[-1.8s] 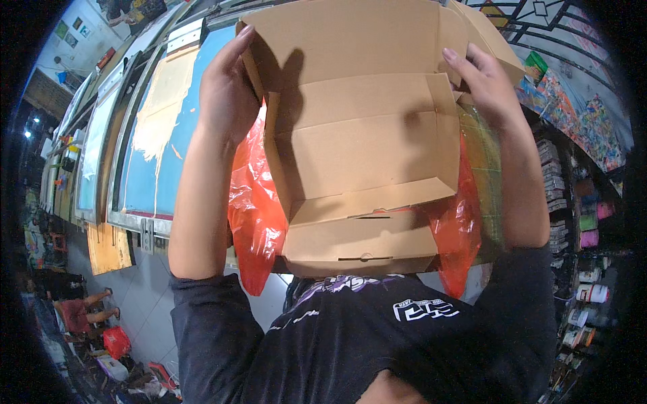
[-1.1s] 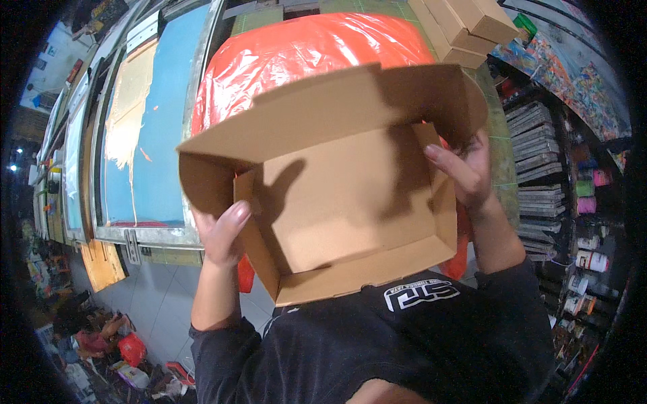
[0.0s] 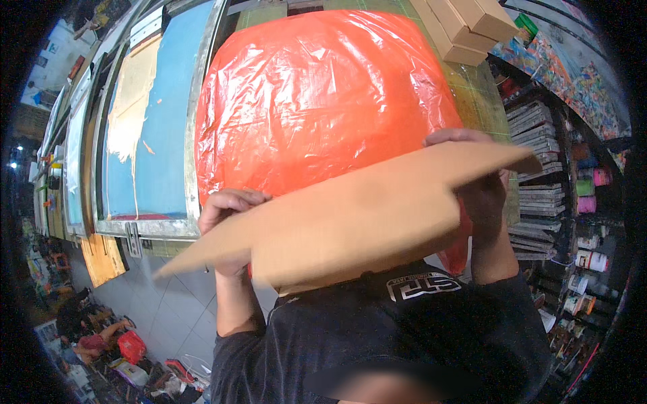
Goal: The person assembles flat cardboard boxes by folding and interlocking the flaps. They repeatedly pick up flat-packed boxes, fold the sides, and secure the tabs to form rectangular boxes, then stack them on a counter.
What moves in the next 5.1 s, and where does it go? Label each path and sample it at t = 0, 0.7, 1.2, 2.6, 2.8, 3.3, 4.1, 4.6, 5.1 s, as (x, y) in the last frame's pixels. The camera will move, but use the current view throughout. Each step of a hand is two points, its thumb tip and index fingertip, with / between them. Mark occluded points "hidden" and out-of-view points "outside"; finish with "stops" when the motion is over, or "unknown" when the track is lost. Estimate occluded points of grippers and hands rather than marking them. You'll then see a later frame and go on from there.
brown cardboard box: (349, 217) (287, 248) (334, 243) (309, 190) (306, 182) (303, 180) (344, 184) (350, 144) (360, 163)
left hand: (230, 228)/(231, 201) (182, 253)/(196, 207) (177, 298)/(246, 233) (305, 206)/(265, 167) (302, 201)/(264, 168) (299, 201)/(271, 176) (301, 200)/(264, 169) (251, 180)/(168, 142) (242, 194)/(198, 130)
right hand: (470, 159)/(456, 133) (491, 170)/(451, 154) (470, 200)/(437, 156) (380, 180)/(381, 141) (376, 180)/(379, 142) (377, 181)/(377, 149) (400, 189)/(419, 131) (413, 200)/(456, 105) (403, 189)/(497, 121)

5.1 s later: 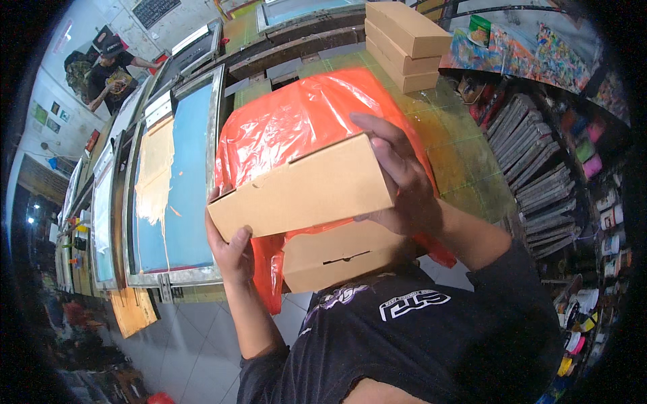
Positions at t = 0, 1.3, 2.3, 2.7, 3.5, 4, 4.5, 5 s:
brown cardboard box: (301, 189) (316, 150) (405, 10) (401, 9) (426, 5) stops
brown cardboard box blank: (344, 252) (344, 252) (344, 252) (344, 252) (344, 252) (322, 328) (299, 350) (309, 380)
left hand: (245, 225)/(216, 190) (276, 208)/(265, 188) (243, 221)/(186, 203) (238, 243)/(191, 230) (278, 341)/(238, 310) outside unknown
right hand: (348, 204)/(365, 133) (369, 209)/(381, 206) (412, 34)/outside (406, 36)/(427, 2) (349, 330)/(323, 302) outside outside unknown

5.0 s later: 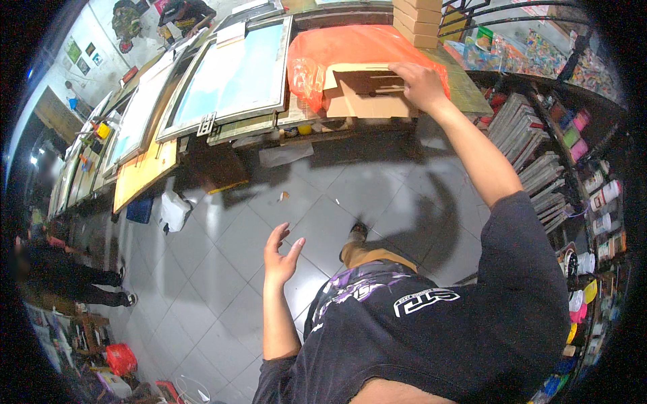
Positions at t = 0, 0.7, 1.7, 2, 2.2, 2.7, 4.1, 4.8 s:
brown cardboard box blank: (369, 75) (384, 104) (371, 111) (392, 158) (420, 146) (461, 120) (362, 80) (362, 79)
left hand: (304, 241)/(288, 224) (313, 130)/(335, 134) (337, 98)/(343, 95) (348, 136)/(361, 129) (378, 122)/(391, 115) (442, 87)/(431, 77) (320, 77)/(322, 71) (345, 59)/(342, 57)
right hand: (409, 84)/(391, 67) (444, 128)/(429, 116) (459, 77)/(462, 79) (467, 106)/(457, 112) (505, 94)/(493, 92) (527, 78)/(520, 73) (379, 84)/(374, 72) (394, 63)/(400, 56)

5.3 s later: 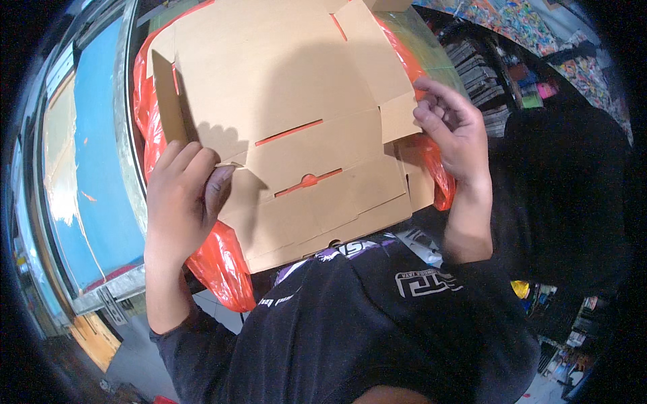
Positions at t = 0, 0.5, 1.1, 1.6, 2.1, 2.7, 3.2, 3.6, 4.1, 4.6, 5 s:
brown cardboard box blank: (283, 111) (241, 128) (250, 165) (289, 112) (282, 119) (273, 123) (260, 127) (261, 130) (277, 123) (279, 123) (274, 98)
left hand: (226, 170)/(211, 172) (188, 203)/(178, 200) (196, 210)/(193, 202) (215, 179)/(227, 166) (208, 182)/(221, 168) (205, 191)/(214, 172) (211, 180)/(209, 169) (208, 196)/(213, 168) (260, 263)/(227, 148) (260, 277)/(234, 171) (220, 190)/(213, 191)
right hand: (415, 116)/(415, 86) (392, 148)/(383, 105) (376, 241)/(370, 218) (398, 123)/(415, 86) (414, 131)/(396, 95) (379, 124)/(381, 114) (363, 126)/(364, 113) (369, 130)/(369, 118) (383, 126)/(385, 113) (382, 126)/(386, 113) (414, 106)/(401, 79)

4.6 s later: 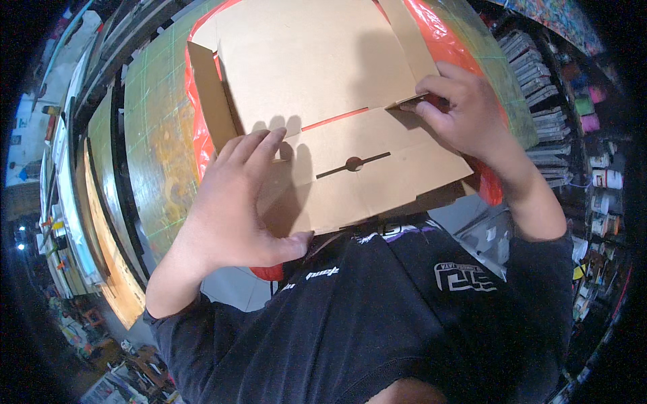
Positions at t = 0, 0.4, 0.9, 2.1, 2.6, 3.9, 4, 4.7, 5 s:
brown cardboard box blank: (321, 93) (316, 69) hidden hidden (305, 120) (434, 10) (433, 10) (333, 26) (316, 19)
left hand: (293, 232)/(279, 132) (263, 142)/(258, 146) unknown
right hand: (420, 103)/(423, 91) (449, 84)/(436, 59) unknown

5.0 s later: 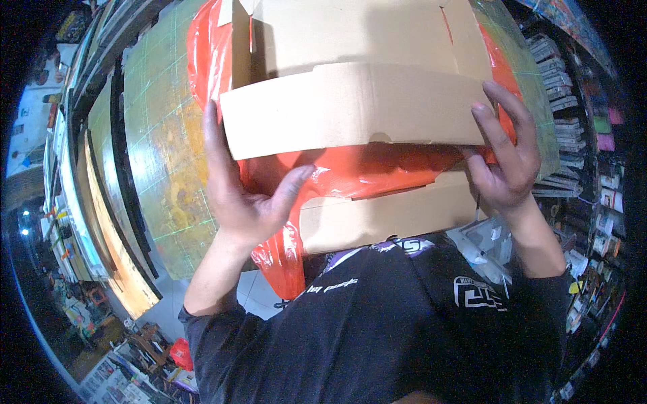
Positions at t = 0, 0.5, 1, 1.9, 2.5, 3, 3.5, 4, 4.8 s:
brown cardboard box blank: (354, 61) (394, 56) (381, 47) (377, 50) (383, 127) (372, 169) (365, 174) (363, 175) (425, 215)
left hand: (299, 165)/(206, 101) (293, 141)/(271, 98) (312, 133)/(283, 81) (324, 132)/(329, 88) (360, 208)/(364, 181) (357, 266)/(357, 239) (361, 275)/(346, 241) (302, 258)/(275, 244) (273, 271)/(250, 242)
right hand: (476, 142)/(473, 101) (463, 131)/(522, 89) (456, 128)/(469, 78) (461, 121)/(462, 70) (476, 193)/(455, 166) (461, 241)/(454, 221) (426, 275)/(421, 234) (454, 234)/(451, 212) (531, 214)/(565, 148)

